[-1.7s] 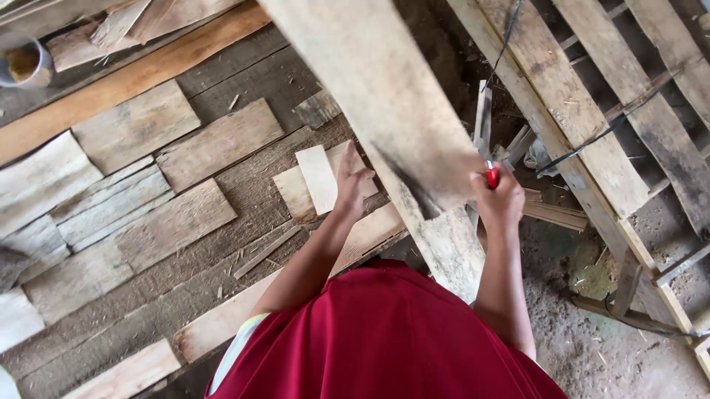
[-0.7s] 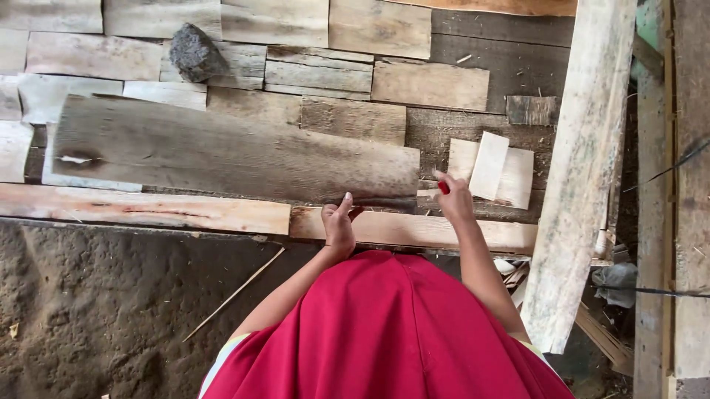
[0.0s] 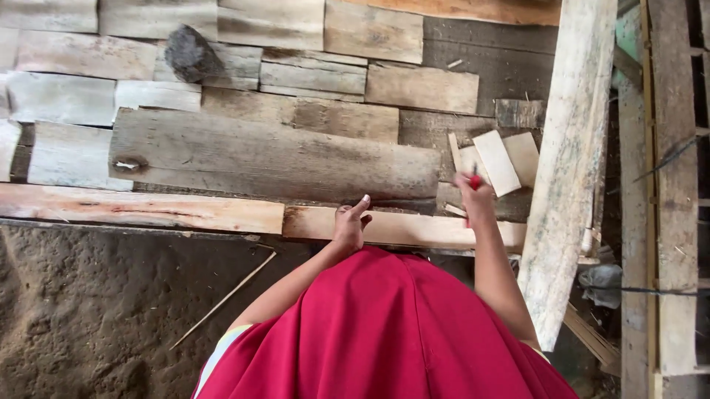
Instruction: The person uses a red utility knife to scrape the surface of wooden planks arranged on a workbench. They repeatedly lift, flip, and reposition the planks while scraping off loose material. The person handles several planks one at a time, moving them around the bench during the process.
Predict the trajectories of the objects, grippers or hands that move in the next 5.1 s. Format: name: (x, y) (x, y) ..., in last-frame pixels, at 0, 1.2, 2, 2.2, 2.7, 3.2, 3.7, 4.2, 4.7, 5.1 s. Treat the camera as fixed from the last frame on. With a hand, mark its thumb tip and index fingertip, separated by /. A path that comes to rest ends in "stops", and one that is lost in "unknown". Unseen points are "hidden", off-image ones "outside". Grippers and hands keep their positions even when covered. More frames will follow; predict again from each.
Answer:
red utility knife: (474, 183) (507, 176) (519, 170) (520, 175) (520, 186) (489, 177) (511, 185) (498, 191) (504, 187) (506, 162)
long thin plank with a knot: (275, 158) (333, 172) (349, 172) (352, 170) (353, 167) (353, 166) (352, 167) (353, 166) (357, 166) (359, 166)
small pale rectangular wood piece: (497, 163) (497, 156) (497, 149) (501, 154) (508, 167) (473, 165) (503, 156) stops
wide tan veneer offcut: (501, 164) (526, 151) stops
left hand: (370, 195)/(354, 208) (384, 195)/(382, 198) (395, 196)/(395, 201) (400, 194)/(400, 201) (384, 195)/(382, 169) (382, 201)/(377, 162) (381, 200)/(381, 174) (383, 195)/(380, 176) (382, 203)/(385, 177) (385, 201)/(386, 175)
right hand: (458, 180)/(462, 178) (492, 184)/(514, 169) (502, 167)/(507, 167) (503, 172)/(506, 172) (510, 184)/(508, 188) (473, 175)/(479, 185) (504, 175)/(517, 170) (480, 186)/(485, 185) (493, 186)/(493, 189) (484, 163)/(516, 169)

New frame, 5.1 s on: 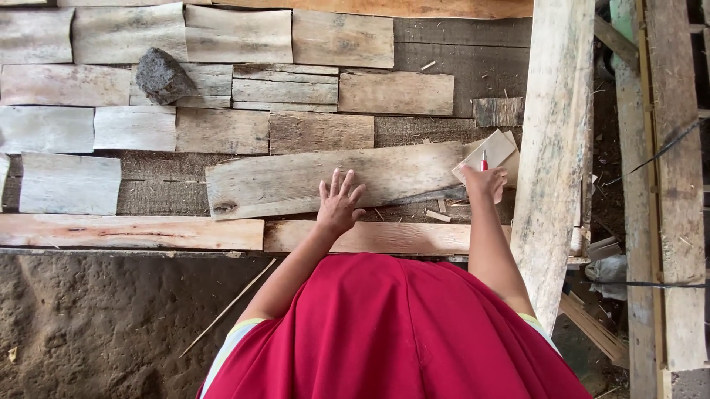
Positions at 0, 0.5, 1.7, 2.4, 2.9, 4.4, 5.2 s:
red utility knife: (485, 167) (476, 188) (478, 198) (484, 175) (492, 162) (430, 191) (446, 196)
long thin plank with a knot: (336, 180) (334, 180) (335, 180) (308, 174) (306, 174) (377, 177) (379, 175)
small pale rectangular wood piece: (484, 157) (484, 160) (484, 160) (483, 159) (485, 158) (401, 175) (402, 176)
left hand: (365, 213)/(364, 187) (367, 187)/(359, 155) (367, 178)/(367, 147) (350, 149)/(349, 138) (350, 151)/(350, 139) (397, 203)/(398, 169) (395, 204)/(402, 171)
right hand: (462, 169)/(496, 174) (460, 196)/(464, 193) (460, 200)/(466, 196) (470, 174)/(493, 173) (469, 172)/(498, 171) (416, 193)/(421, 183) (441, 184)/(445, 181)

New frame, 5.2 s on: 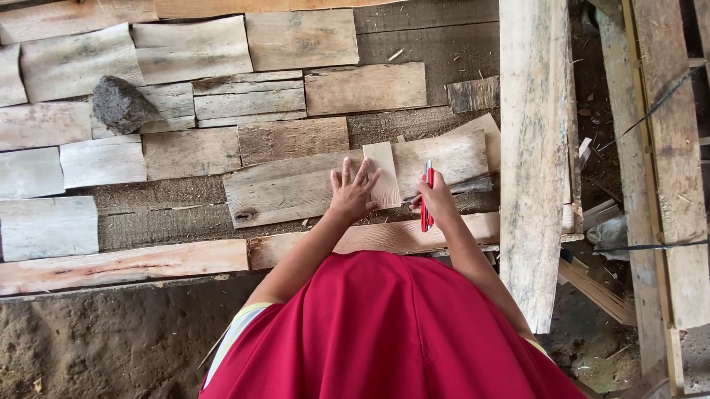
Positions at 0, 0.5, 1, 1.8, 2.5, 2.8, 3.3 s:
red utility knife: (427, 193) (398, 162) (395, 162) (405, 212) (393, 154) (392, 153) (399, 185)
right hand: (421, 181)/(426, 176) (392, 170)/(400, 160) (385, 170)/(396, 162) (404, 225)/(409, 218) (389, 163)/(396, 158) (388, 168)/(395, 162) (396, 196)/(401, 193)

